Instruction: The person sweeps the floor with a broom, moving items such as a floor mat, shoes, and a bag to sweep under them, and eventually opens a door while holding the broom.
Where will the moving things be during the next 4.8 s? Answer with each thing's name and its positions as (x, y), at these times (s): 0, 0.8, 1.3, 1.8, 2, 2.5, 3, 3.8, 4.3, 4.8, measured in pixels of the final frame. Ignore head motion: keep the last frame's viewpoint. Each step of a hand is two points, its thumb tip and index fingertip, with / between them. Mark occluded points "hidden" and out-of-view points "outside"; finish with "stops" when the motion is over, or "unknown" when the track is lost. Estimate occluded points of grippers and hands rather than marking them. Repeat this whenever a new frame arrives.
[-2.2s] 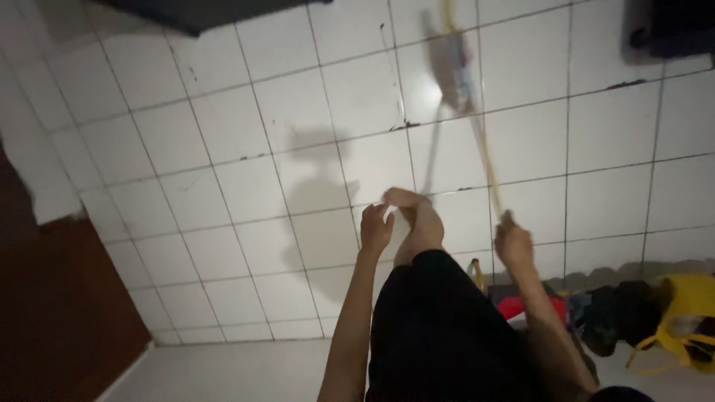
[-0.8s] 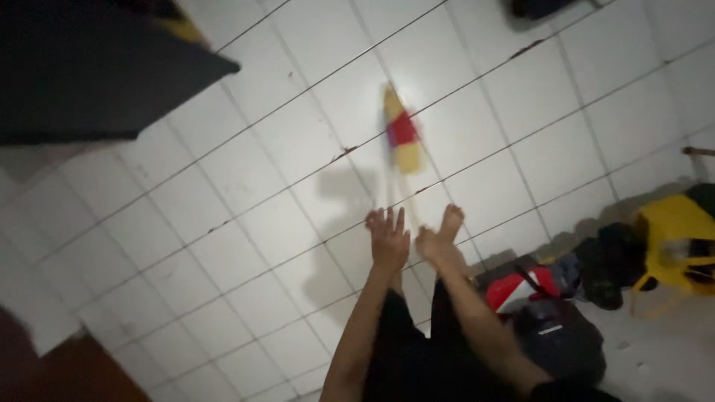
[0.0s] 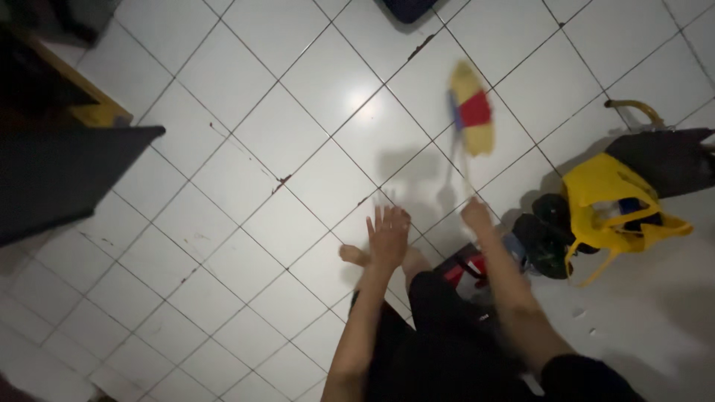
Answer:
broom with yellow, red and blue head: (467, 125) (455, 155) (316, 230) (363, 191) (490, 139) (616, 19) (459, 23) (466, 59) (261, 167) outside
left hand: (405, 226)/(398, 207) (406, 252)/(402, 231) (349, 293)/(342, 274) (372, 278)/(364, 253) (424, 255)/(421, 227) (516, 114)/(509, 90) (492, 98)/(479, 77) (433, 152)/(421, 135) (358, 203)/(338, 189) (343, 166)/(326, 154)
right hand: (462, 208)/(466, 207) (463, 268)/(469, 264) (343, 302)/(347, 286) (425, 307)/(429, 291) (481, 265)/(485, 255) (565, 105)/(568, 107) (477, 140)/(486, 120) (496, 157)/(498, 146) (357, 200)/(352, 190) (383, 102)/(390, 89)

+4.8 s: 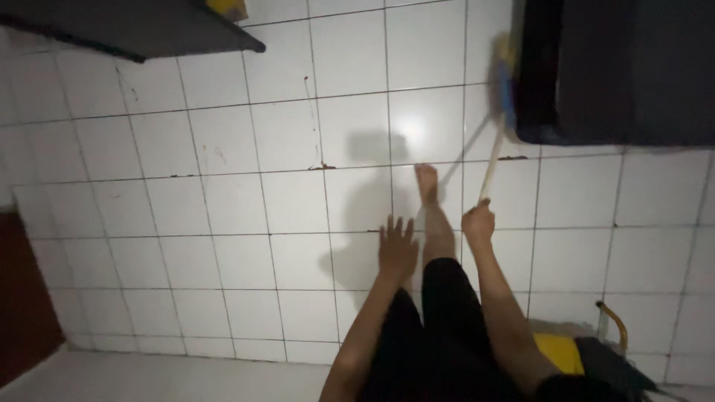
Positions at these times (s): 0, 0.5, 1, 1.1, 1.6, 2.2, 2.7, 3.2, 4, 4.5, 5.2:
broom with yellow, red and blue head: (505, 112) outside (315, 36) (349, 15) (353, 95) outside outside outside outside outside (264, 124)
left hand: (415, 241)/(408, 220) (434, 71)/(422, 46) (416, 50)/(399, 28) (418, 53)/(399, 31) (401, 118)/(382, 104) (411, 13)/outside outside outside outside (348, 107)/(328, 97) (291, 202)/(272, 200)
right hand: (473, 209)/(484, 204) (455, 64)/(465, 43) (422, 106)/(411, 91) (457, 101)/(453, 88) (416, 173)/(413, 161) (476, 49)/(487, 35) outside outside outside (359, 55)/(362, 49) (381, 188)/(380, 171)

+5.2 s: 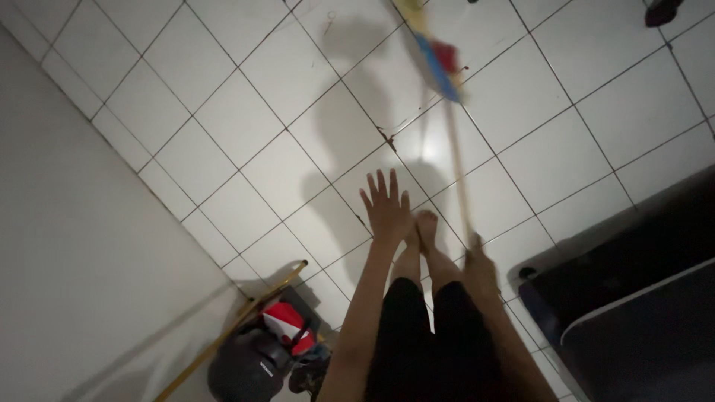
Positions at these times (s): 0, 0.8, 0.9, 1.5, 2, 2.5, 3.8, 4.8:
broom with yellow, red and blue head: (445, 87) (373, 103) (393, 107) (406, 181) (490, 199) (475, 223) (340, 157) outside
left hand: (407, 192)/(393, 168) (387, 210)/(374, 187) (387, 210)/(375, 184) (388, 263)/(388, 237) (389, 275)/(398, 246) (347, 290)/(356, 265) (302, 280)/(313, 255) outside
right hand: (464, 251)/(474, 236) (410, 210)/(413, 206) (432, 241)/(435, 235) (369, 262)/(381, 258) (410, 324)/(429, 317) (368, 254)/(392, 260) (304, 258)/(318, 255) outside

